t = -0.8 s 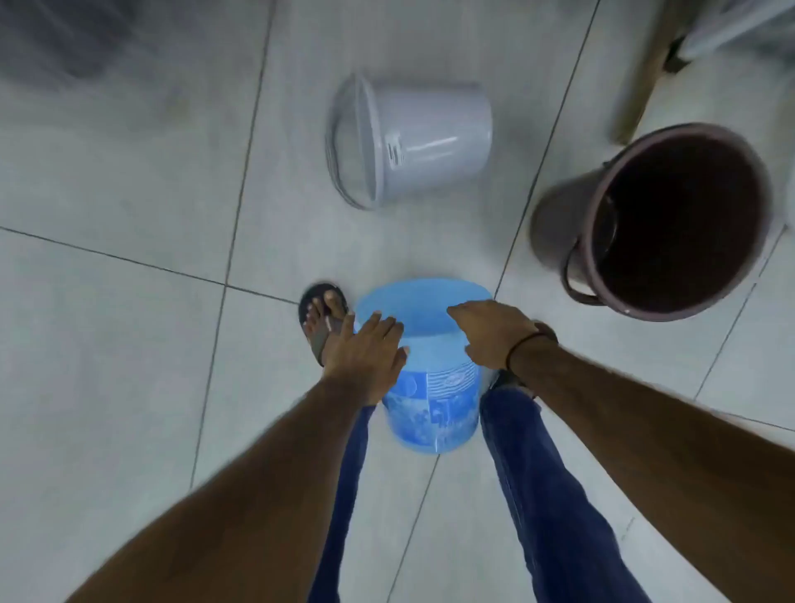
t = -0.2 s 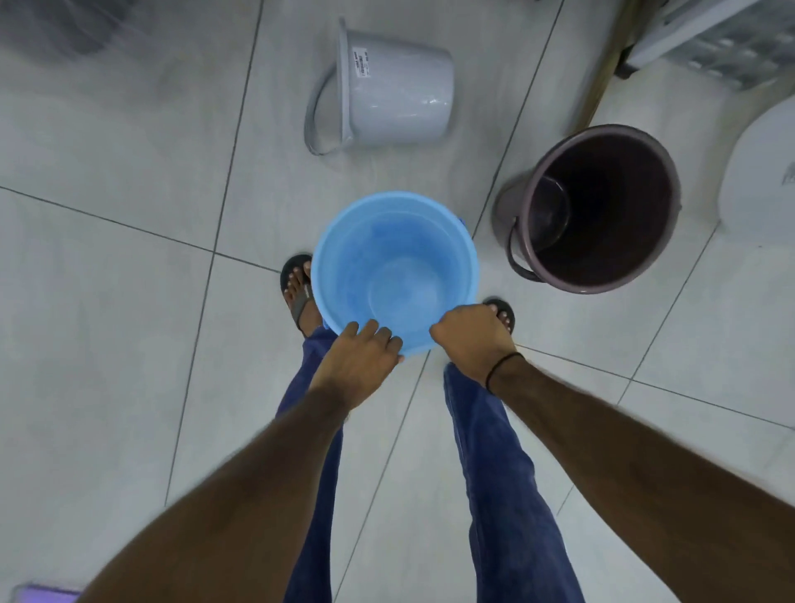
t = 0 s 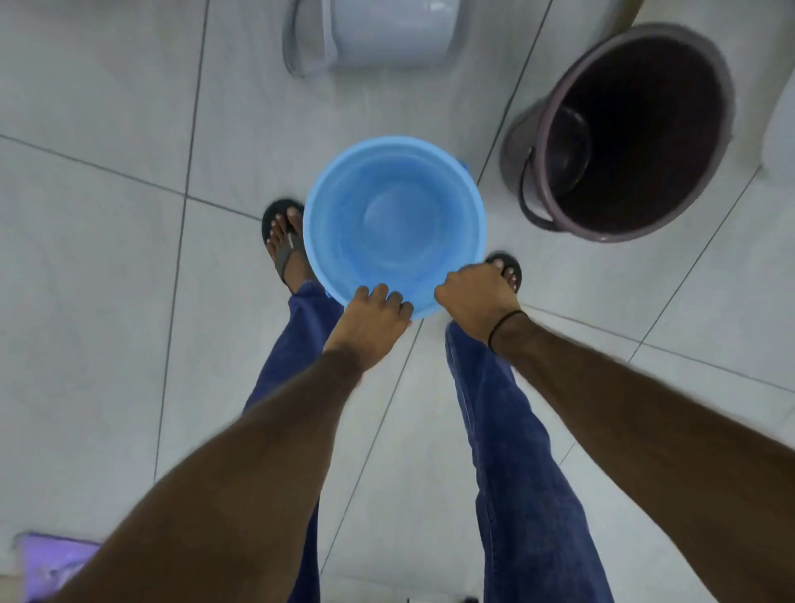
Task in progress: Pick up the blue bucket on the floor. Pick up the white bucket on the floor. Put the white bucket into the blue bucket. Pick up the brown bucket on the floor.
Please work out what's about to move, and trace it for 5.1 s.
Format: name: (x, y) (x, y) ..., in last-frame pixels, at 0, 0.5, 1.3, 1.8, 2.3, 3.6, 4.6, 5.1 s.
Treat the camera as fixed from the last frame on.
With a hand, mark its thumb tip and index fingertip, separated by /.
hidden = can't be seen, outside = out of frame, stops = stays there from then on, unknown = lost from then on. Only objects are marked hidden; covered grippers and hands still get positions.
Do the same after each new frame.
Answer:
blue plastic bucket: (395, 226) (399, 240) (414, 250) (414, 250) (414, 250) (414, 250) (422, 180) outside
small white bucket: (385, 27) (385, 27) (375, 43) outside (339, 21) (416, 269) (431, 202) outside
left hand: (397, 324)/(387, 318) (395, 280)/(389, 267) (334, 100)/(348, 104) (293, 82)/(313, 71) (282, 119)/(309, 104) (389, 365)/(393, 337) (350, 266)/(296, 252) outside
right hand: (473, 301)/(462, 310) (508, 249)/(487, 251) outside/(336, 7) outside/(377, 16) (393, 60)/(385, 72) (476, 321)/(470, 321) (536, 225)/(546, 207) outside

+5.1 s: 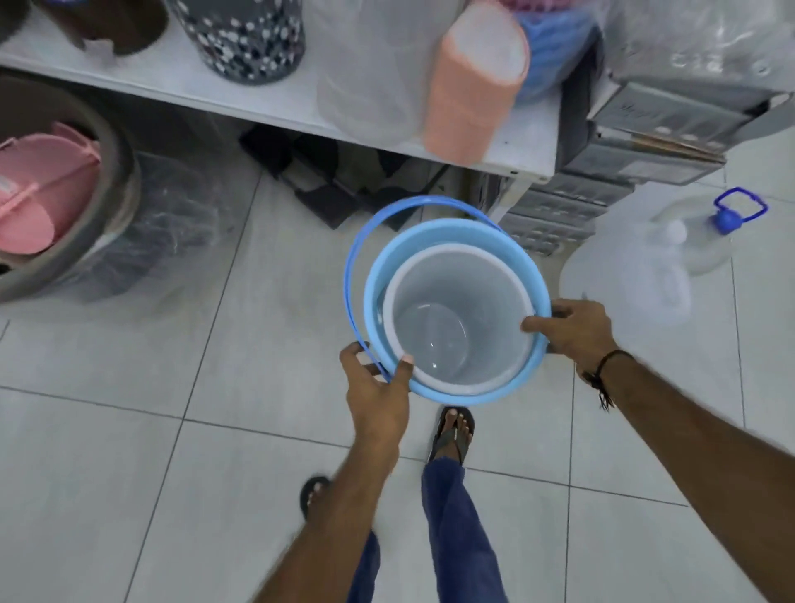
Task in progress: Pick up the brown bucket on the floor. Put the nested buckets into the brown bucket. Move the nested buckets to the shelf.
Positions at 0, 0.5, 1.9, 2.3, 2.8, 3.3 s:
blue plastic bucket: (456, 312) (451, 351) (264, 364) outside outside outside
small white bucket: (457, 318) (455, 348) (228, 393) outside hidden outside
dark brown bucket: hidden hidden (261, 416) outside outside outside
left hand: (411, 358)/(378, 345) (429, 373)/(399, 364) (126, 447)/(112, 420) unknown
right hand: (523, 331)/(531, 320) (495, 356)/(502, 357) (317, 395)/(376, 357) outside unknown

